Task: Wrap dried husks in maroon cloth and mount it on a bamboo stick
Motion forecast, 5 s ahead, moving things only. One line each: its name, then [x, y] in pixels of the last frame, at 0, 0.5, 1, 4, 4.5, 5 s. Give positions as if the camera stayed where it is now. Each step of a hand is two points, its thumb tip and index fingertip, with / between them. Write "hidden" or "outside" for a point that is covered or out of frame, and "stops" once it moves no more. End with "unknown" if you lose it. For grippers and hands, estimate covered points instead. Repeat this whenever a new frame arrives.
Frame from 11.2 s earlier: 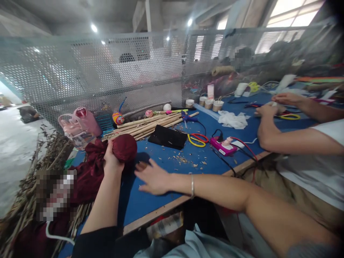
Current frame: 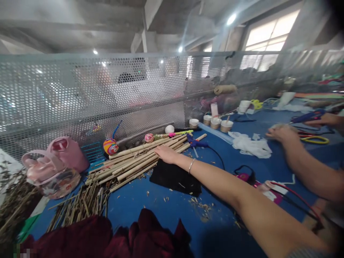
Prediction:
maroon cloth bundle: hidden hidden [131, 246] hidden outside outside
bamboo stick: hidden [145, 155] [171, 92] [155, 214] [155, 180] [158, 187]
right hand: [159, 154]/[157, 156] [151, 154]/[147, 156] [174, 94]/[160, 107] [149, 233]/[161, 247] [177, 234]/[177, 216] [139, 224]/[139, 230]

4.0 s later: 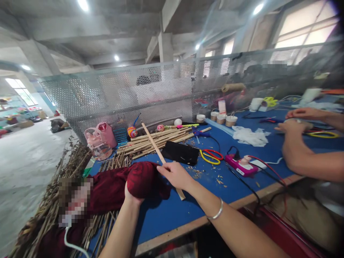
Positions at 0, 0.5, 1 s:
maroon cloth bundle: hidden [146, 183] [160, 194]
bamboo stick: [162, 159] [164, 146] [165, 146]
right hand: [158, 165]/[164, 176] [174, 173]/[176, 168] [153, 160]/[153, 169]

